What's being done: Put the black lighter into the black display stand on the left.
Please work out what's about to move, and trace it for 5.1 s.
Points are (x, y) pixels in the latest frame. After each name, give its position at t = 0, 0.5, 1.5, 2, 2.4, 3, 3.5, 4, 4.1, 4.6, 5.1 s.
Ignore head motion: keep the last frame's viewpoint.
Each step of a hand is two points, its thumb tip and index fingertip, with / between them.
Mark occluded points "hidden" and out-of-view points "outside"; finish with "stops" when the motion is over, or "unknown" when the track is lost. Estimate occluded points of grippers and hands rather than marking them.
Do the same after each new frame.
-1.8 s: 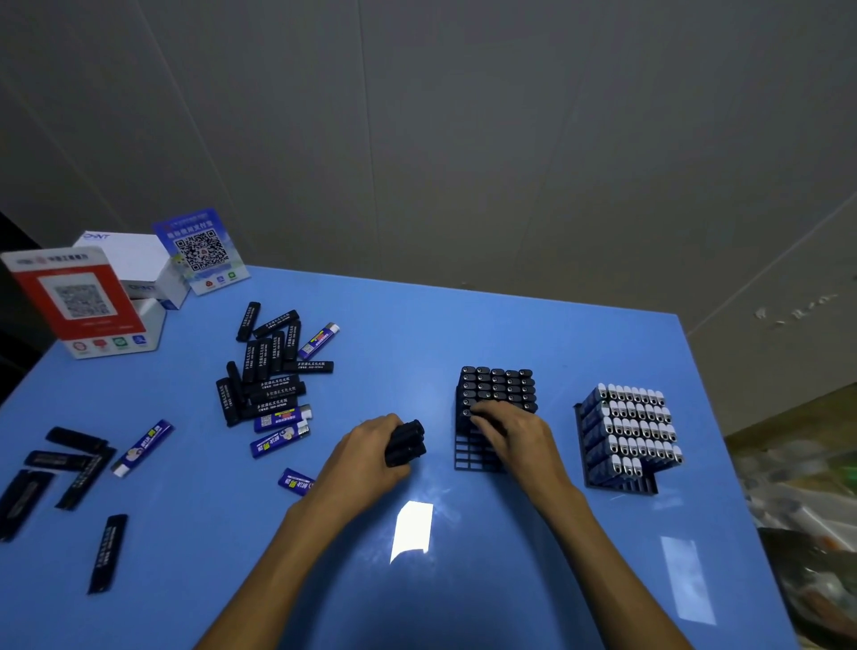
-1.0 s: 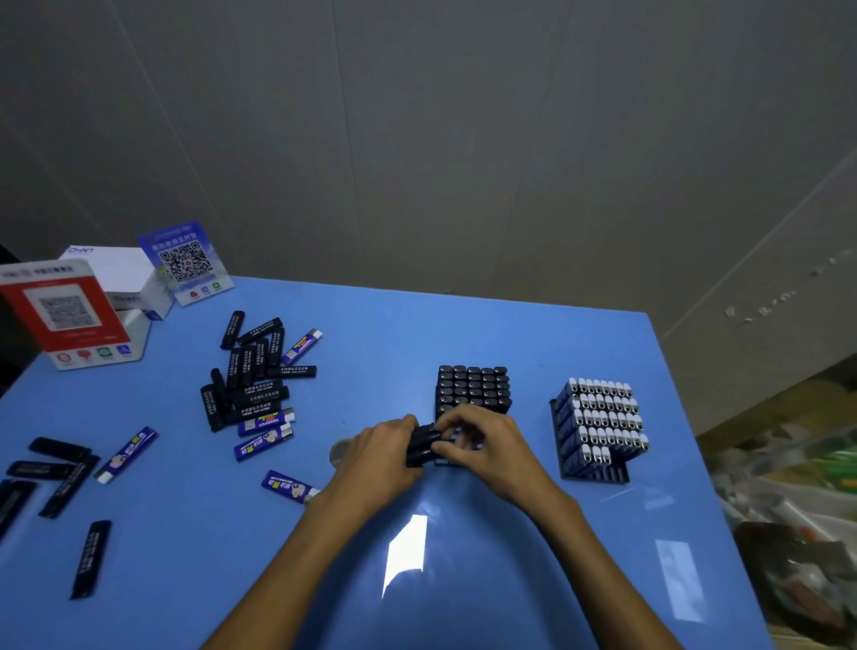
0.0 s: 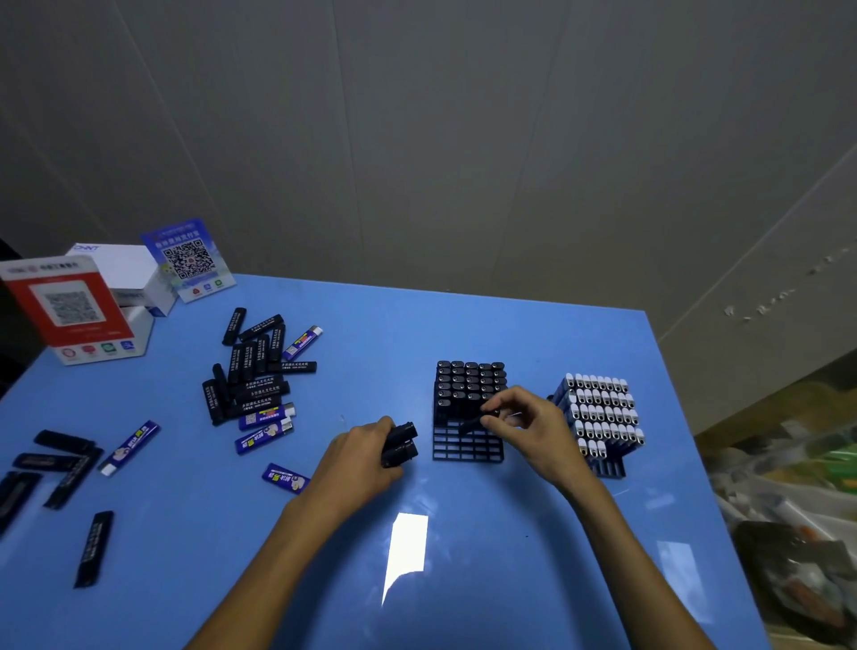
bunch of black lighters: (399, 445) (395, 443) (394, 438) (404, 437) (435, 446) (448, 463) (424, 458) (409, 448) stops
black lighter: (474, 420) (475, 410) (457, 408) (458, 405) hidden hidden hidden hidden hidden hidden hidden
black lighter: hidden hidden hidden hidden hidden (456, 446) (470, 432) (484, 430) (486, 427) (485, 408) (474, 408)
left hand: (391, 458)/(389, 441) (389, 458)/(387, 440) (387, 452)/(387, 436) (395, 451)/(394, 434) (427, 456)/(426, 437) (446, 473)/(442, 450) (417, 470)/(414, 455) (404, 459)/(400, 443) stops
right hand: (485, 421)/(488, 413) (487, 421)/(478, 408) (459, 415)/(459, 408) (469, 415)/(474, 402) (465, 436)/(463, 416) (462, 455)/(462, 446) (497, 432)/(499, 422) (492, 428)/(491, 423) (491, 431)/(491, 424) (492, 417)/(492, 400) (478, 413)/(478, 403)

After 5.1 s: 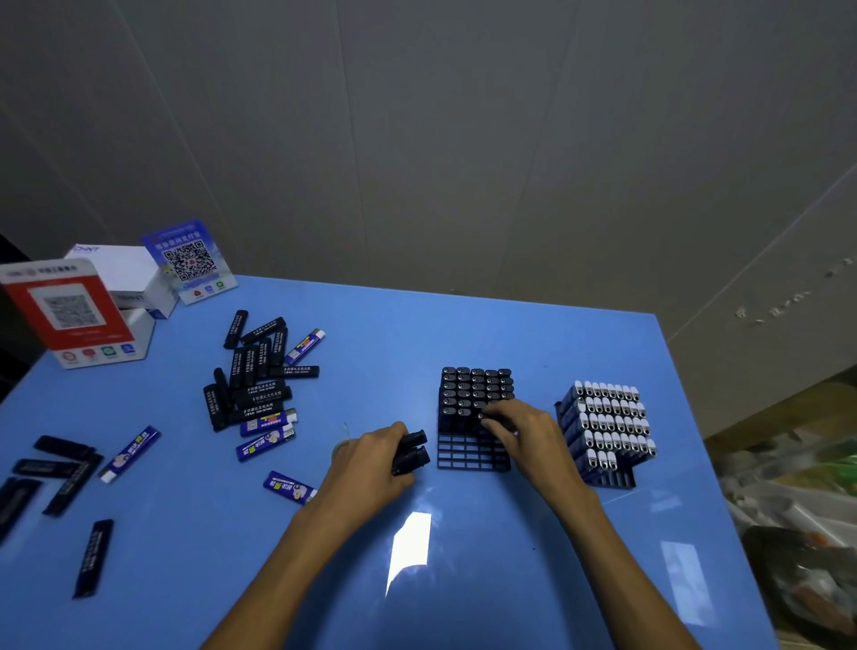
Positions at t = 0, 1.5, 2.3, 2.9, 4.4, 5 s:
bunch of black lighters: (410, 453) (438, 475) (422, 461) (417, 454) (433, 464) (440, 466)
black lighter: hidden (450, 453) (511, 437) (505, 417) hidden hidden
left hand: (405, 464)/(401, 448) (434, 485)/(428, 469) (416, 470)/(411, 466) (410, 462)/(408, 456) (434, 466)/(428, 455) (453, 472)/(431, 465)
right hand: (484, 422)/(484, 412) (472, 447)/(469, 448) (521, 435)/(514, 419) (505, 422)/(499, 408) (453, 465)/(448, 450) (467, 462)/(463, 457)

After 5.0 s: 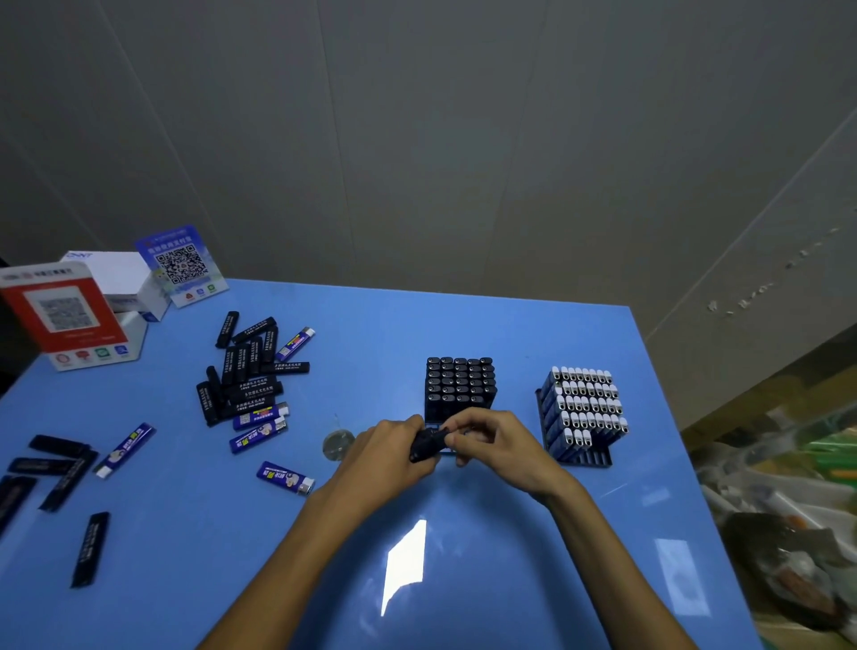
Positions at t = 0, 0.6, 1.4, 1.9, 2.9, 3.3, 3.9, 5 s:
bunch of black lighters: (424, 445) (404, 440) (406, 431) (403, 431) (404, 433) (407, 439) (404, 452) (372, 443)
black lighter: (434, 437) (477, 417) (500, 411) (504, 399) (490, 399) hidden hidden hidden
black lighter: hidden hidden hidden hidden hidden hidden (418, 446) (448, 416)
left hand: (437, 450)/(416, 444) (416, 443)/(394, 444) (421, 430)/(398, 434) (410, 433)/(393, 434) (409, 434)/(394, 434) (412, 441)/(397, 437) (411, 458)/(396, 454) (382, 446)/(363, 446)
right hand: (449, 439)/(445, 435) (505, 406)/(500, 404) (510, 409)/(509, 400) (502, 404)/(496, 396) (490, 404)/(493, 395) (440, 431)/(439, 421) (427, 451)/(433, 443) (453, 417)/(449, 406)

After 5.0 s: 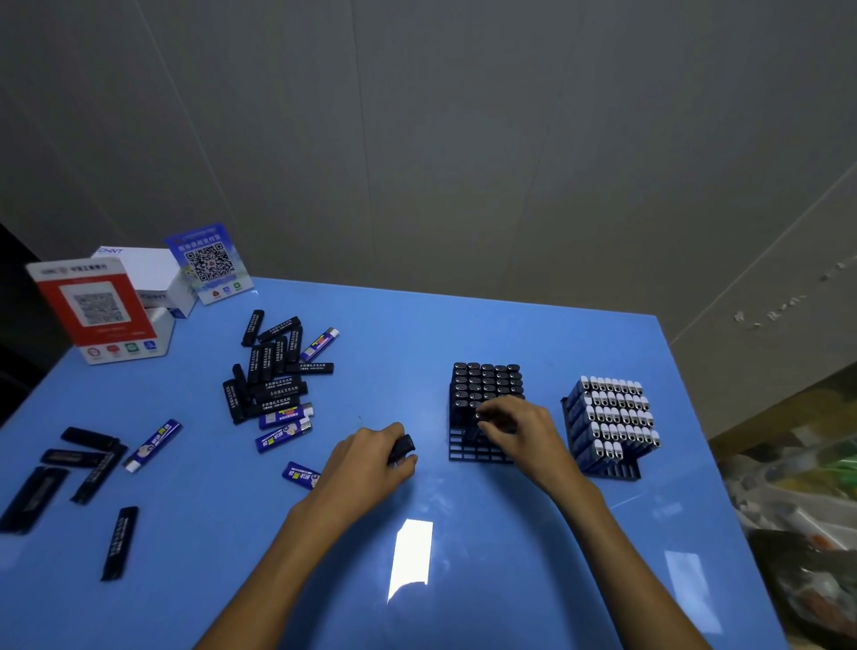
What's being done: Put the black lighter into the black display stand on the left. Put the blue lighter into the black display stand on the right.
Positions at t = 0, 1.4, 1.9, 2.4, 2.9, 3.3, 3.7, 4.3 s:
black lighter: hidden (419, 444) (450, 445) (491, 433) (481, 418) (475, 414) (477, 415) hidden
left hand: (411, 451)/(392, 451) (425, 449)/(414, 446) (446, 452)/(434, 446) (433, 446)/(427, 419) (429, 441)/(422, 416) (429, 439)/(423, 414) (430, 435)/(423, 404) (419, 462)/(403, 426)
right hand: (482, 425)/(478, 414) (432, 443)/(432, 437) (467, 447)/(471, 442) (503, 431)/(501, 419) (488, 420)/(483, 410) (480, 422)/(476, 412) (491, 415)/(494, 396) (484, 448)/(487, 409)

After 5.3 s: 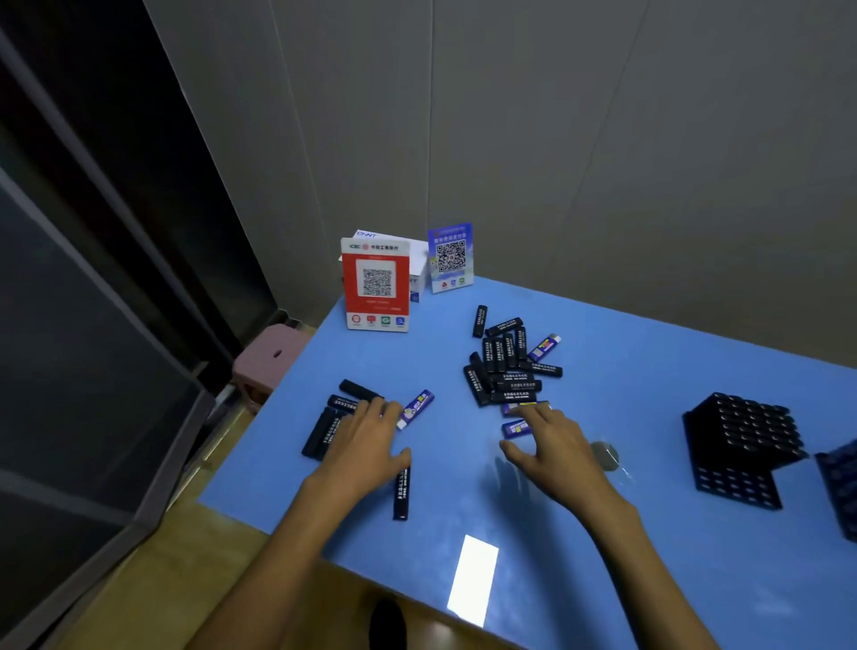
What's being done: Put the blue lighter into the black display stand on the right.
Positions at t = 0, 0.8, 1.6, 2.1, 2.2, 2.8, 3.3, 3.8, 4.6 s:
handful of black lighters: (339, 413) (351, 425) (368, 410) (376, 408) (376, 408) (375, 410) (388, 414) (414, 399) (421, 414)
left hand: (412, 442)/(401, 404) (337, 460)/(330, 434) (344, 413)/(350, 390) (355, 415)/(368, 384) (356, 417)/(366, 389) (366, 414)/(359, 396) (384, 431)/(369, 416) (414, 403)/(402, 392) (406, 424)/(401, 408)
right hand: (504, 444)/(511, 416) (479, 480)/(488, 448) (445, 455)/(460, 431) (451, 458)/(467, 435) (452, 459)/(468, 436) (456, 459)/(469, 439) (478, 452)/(489, 433) (513, 435)/(516, 415) (512, 442)/(519, 425)

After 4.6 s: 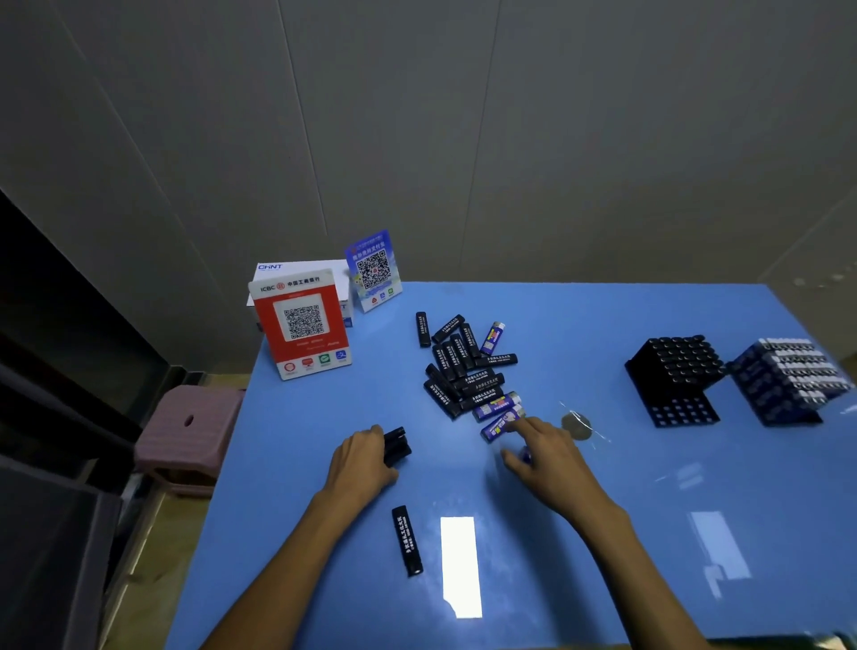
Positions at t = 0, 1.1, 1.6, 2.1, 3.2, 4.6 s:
handful of black lighters: (395, 446) (791, 589) outside outside outside (818, 417)
blue lighter: hidden hidden hidden hidden outside (855, 413)
left hand: (387, 467)/(377, 451) (781, 614)/(769, 589) outside outside outside (826, 433)/(819, 426)
right hand: (506, 451)/(504, 430) outside outside outside outside outside

